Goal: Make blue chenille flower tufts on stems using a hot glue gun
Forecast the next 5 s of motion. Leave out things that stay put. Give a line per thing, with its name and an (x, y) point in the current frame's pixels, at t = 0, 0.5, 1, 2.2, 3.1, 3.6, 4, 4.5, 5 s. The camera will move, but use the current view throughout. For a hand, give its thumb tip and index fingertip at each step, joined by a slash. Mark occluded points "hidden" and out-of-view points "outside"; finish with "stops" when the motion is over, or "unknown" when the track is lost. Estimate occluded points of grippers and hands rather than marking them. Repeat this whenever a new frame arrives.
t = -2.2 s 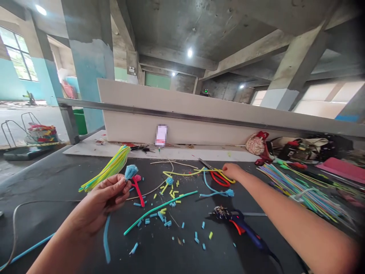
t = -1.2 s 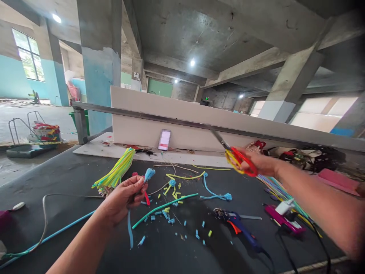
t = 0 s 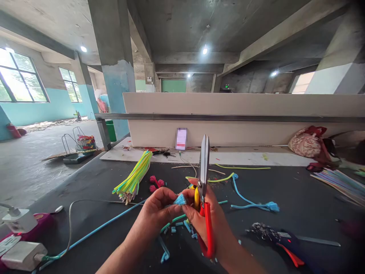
blue chenille flower with stem: (180, 201) (161, 182) (167, 186) (163, 187) (163, 190) (162, 192) (164, 196) (166, 204) (166, 205)
red and yellow scissors: (203, 196) (209, 195) (199, 202) (198, 205) (188, 209) (189, 210) (190, 211) (189, 213) (189, 215)
left hand: (182, 207)/(174, 202) (161, 188)/(165, 190) (165, 191)/(171, 193) (161, 188)/(162, 187) (163, 193)/(166, 191) (161, 192)/(167, 193) (162, 194)/(167, 198) (164, 201)/(168, 205) (164, 202)/(167, 210)
right hand: (182, 205)/(189, 182) (202, 199)/(193, 185) (194, 207)/(185, 194) (190, 211)/(188, 194) (185, 220)/(183, 205) (186, 219)/(184, 212) (188, 222)/(183, 209) (188, 224)/(183, 210) (189, 227)/(182, 214)

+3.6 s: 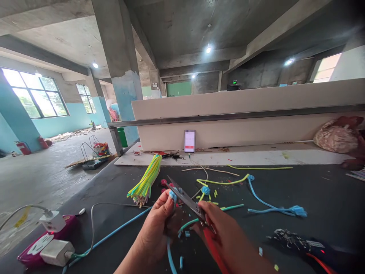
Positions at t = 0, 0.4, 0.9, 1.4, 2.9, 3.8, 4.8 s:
blue chenille flower with stem: (173, 196) (175, 200) (177, 208) (178, 209) (178, 191) (175, 197) (176, 193)
left hand: (172, 196)/(178, 197) (173, 199)/(178, 202) (175, 205)/(180, 209) (176, 206)/(179, 214) (177, 197)/(173, 189) (178, 200)/(173, 191) (179, 201)/(174, 191)
right hand: (199, 223)/(197, 217) (201, 228)/(195, 213) (201, 229)/(195, 214) (203, 233)/(195, 218) (202, 222)/(196, 203) (196, 226)/(193, 213) (202, 224)/(196, 205)

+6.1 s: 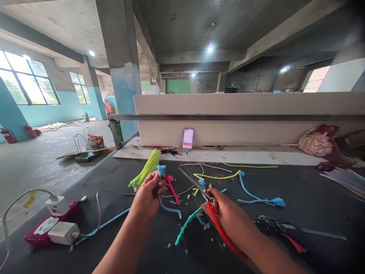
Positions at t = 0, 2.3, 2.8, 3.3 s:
blue chenille flower with stem: (161, 171) (146, 173) (185, 193) (163, 176)
red and yellow scissors: (209, 199) hidden hidden (204, 246)
left hand: (163, 173)/(163, 175) (141, 176)/(140, 174) (181, 194)/(179, 192) (164, 180)/(160, 180)

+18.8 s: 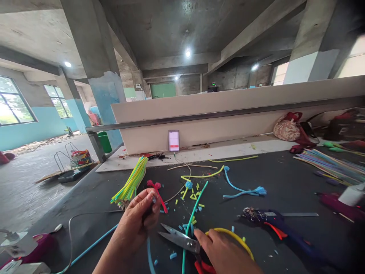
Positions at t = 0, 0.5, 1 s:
blue chenille flower with stem: (154, 201) (163, 202) (165, 203)
left hand: (153, 193)/(156, 200) (162, 200)/(168, 192) (164, 205)/(166, 202)

